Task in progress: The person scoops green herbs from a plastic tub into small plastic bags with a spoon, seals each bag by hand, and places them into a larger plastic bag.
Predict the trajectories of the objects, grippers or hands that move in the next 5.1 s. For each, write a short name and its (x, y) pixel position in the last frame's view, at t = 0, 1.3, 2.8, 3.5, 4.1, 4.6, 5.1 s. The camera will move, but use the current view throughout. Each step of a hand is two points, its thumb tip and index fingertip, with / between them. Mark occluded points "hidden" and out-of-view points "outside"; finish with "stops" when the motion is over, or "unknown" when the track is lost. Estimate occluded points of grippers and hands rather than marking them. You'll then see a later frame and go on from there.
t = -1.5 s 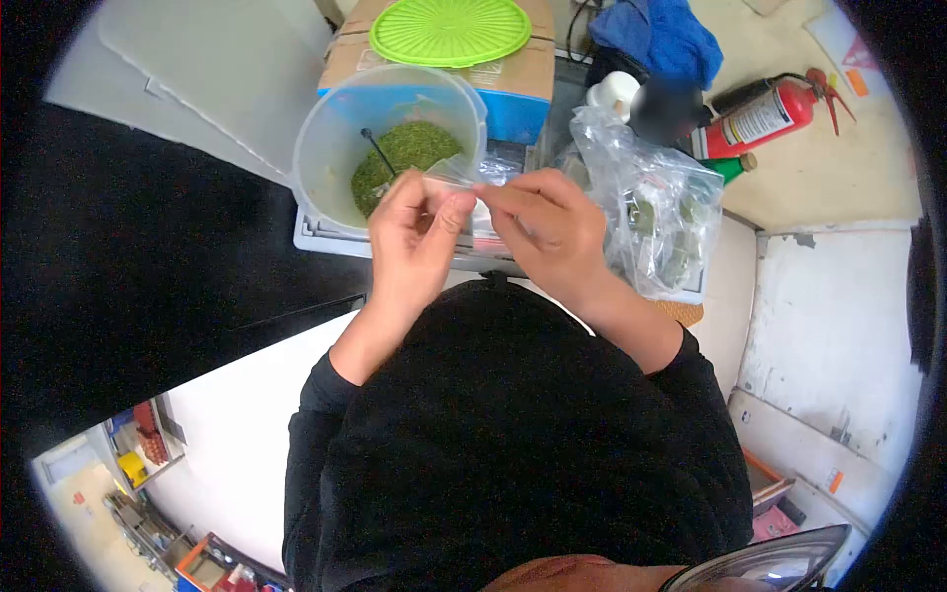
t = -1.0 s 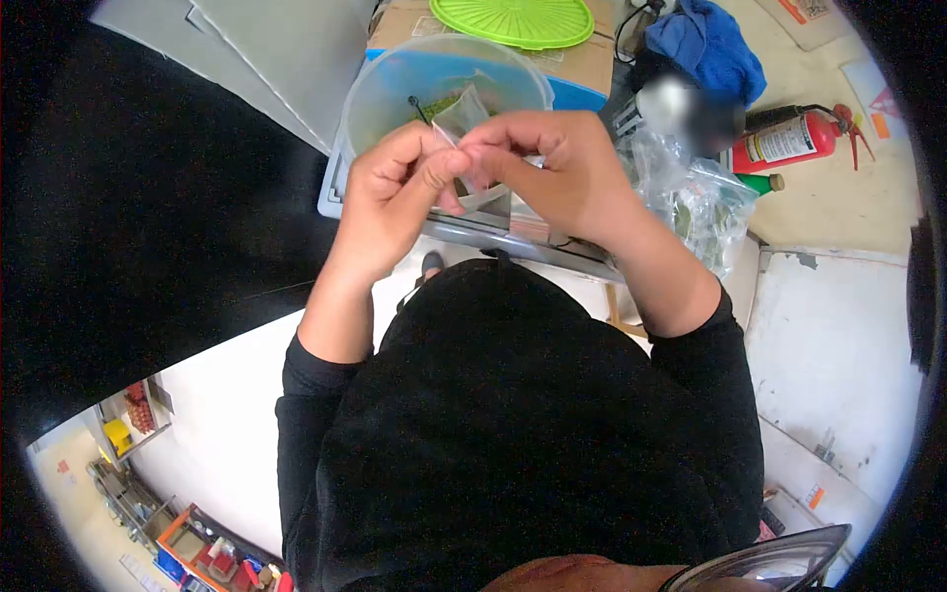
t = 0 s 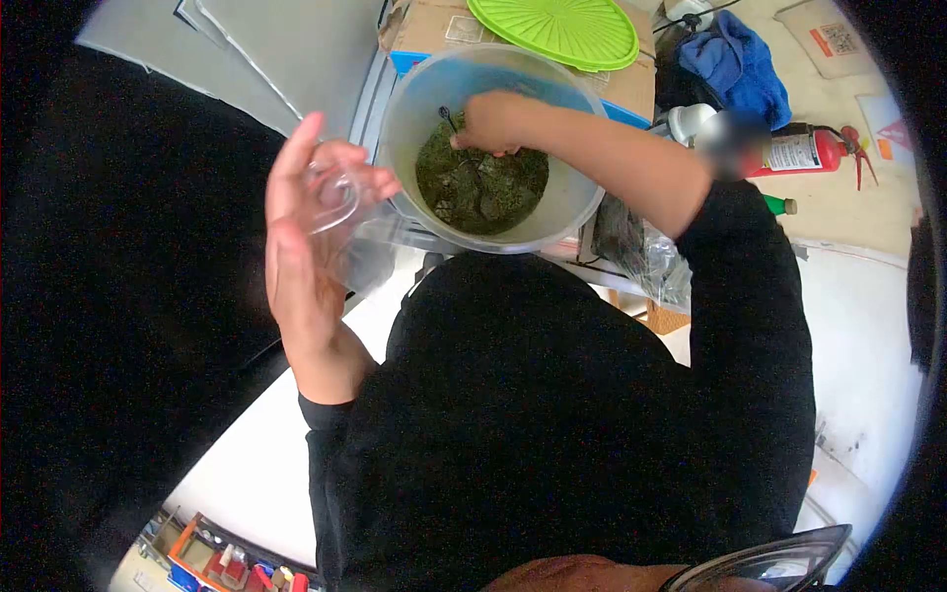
small clear zip bag: (352, 229) (327, 154) (499, 157) (613, 211) (763, 257) (712, 248) hidden
black spoon: (468, 160) (449, 182) hidden hidden hidden hidden hidden
large clear plastic bag: (648, 255) (648, 255) (648, 255) (648, 255) (648, 255) (732, 257) (760, 271)
left hand: (270, 227)/(322, 121) (300, 190)/(221, 131) (527, 157)/(453, 68) (610, 165)/(611, 152) (726, 223)/(723, 181) (702, 250)/(713, 259) (735, 252)/(756, 260)
right hand: (455, 142)/(483, 141) (448, 193)/(438, 194) (576, 182)/(560, 150) (646, 177)/(640, 165) (791, 249)/(782, 239) (704, 281)/(738, 243) (824, 310)/(833, 298)

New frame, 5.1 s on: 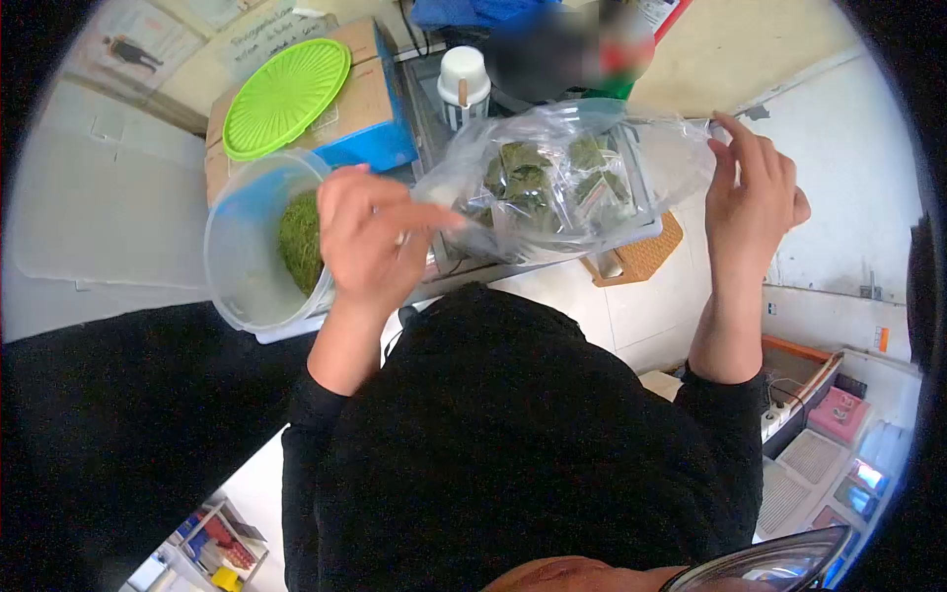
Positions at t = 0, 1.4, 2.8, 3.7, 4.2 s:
small clear zip bag: hidden (246, 313) (198, 301) (167, 345) (162, 334)
large clear plastic bag: (559, 178) (500, 171) stops
left hand: (422, 205)/(434, 198) (250, 325)/(253, 328) (212, 309)/(217, 324) (142, 352)/(163, 299) (142, 351)/(143, 312)
right hand: (711, 155)/(712, 128) (246, 297)/(244, 280) (212, 313)/(206, 304) (258, 264)/(262, 258) (303, 271)/(307, 266)

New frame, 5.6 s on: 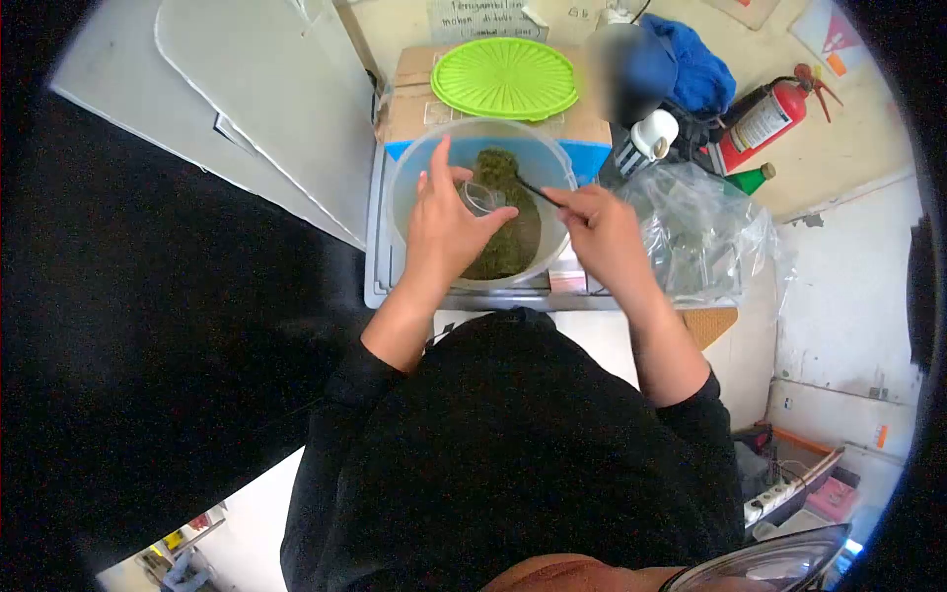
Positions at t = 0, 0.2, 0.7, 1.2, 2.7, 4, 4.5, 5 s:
small clear zip bag: (479, 203) (483, 188) (477, 185) (537, 229) hidden hidden hidden hidden
small clear zip bag: hidden hidden hidden hidden hidden (576, 254) (498, 317) (347, 275)
black spoon: (527, 185) (534, 190) (550, 203) (550, 203) (550, 203) (550, 203) (550, 203) (485, 201)
left hand: (504, 214)/(442, 138) (504, 207)/(439, 136) (486, 179)/(426, 131) (506, 192)/(508, 183) (594, 255)/(591, 255) (590, 283)/(585, 304) (460, 260)/(463, 259) (315, 278)/(339, 220)
right hand: (571, 213)/(552, 192) (562, 221)/(539, 195) (482, 220)/(493, 182) (552, 193)/(554, 184) (749, 273)/(751, 249) (597, 299)/(595, 283) (502, 301)/(499, 291) (511, 206)/(518, 207)

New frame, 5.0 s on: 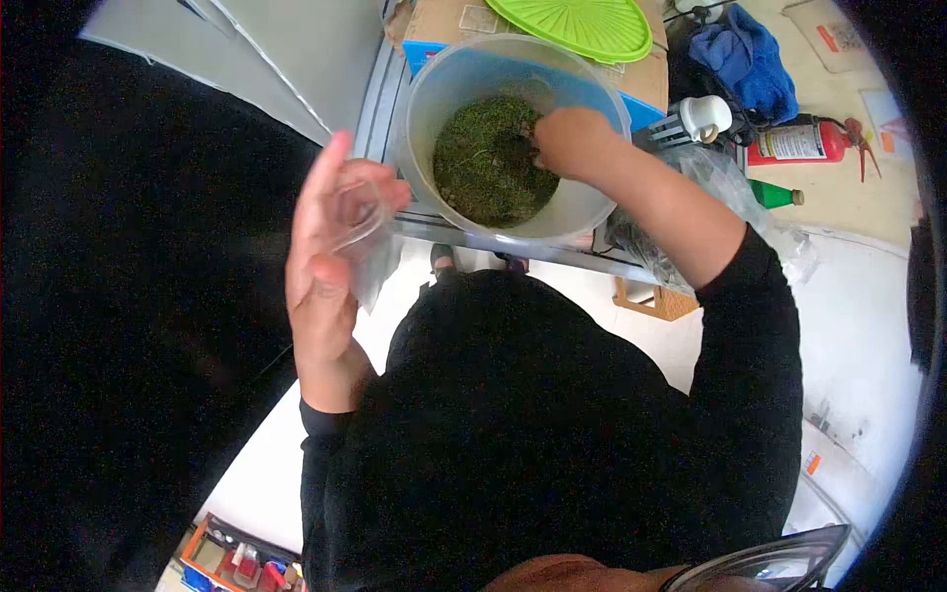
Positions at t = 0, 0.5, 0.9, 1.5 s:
small clear zip bag: (361, 240) (369, 171) (397, 142) (526, 132)
black spoon: (525, 139) (521, 161) (517, 180) (624, 136)
left hand: (320, 266)/(345, 141) (400, 218)/(305, 126) (426, 172)/(342, 92) (536, 148)/(514, 73)
right hand: (551, 151)/(556, 153) (520, 183)/(523, 181) (541, 174)/(523, 172) (669, 172)/(657, 154)

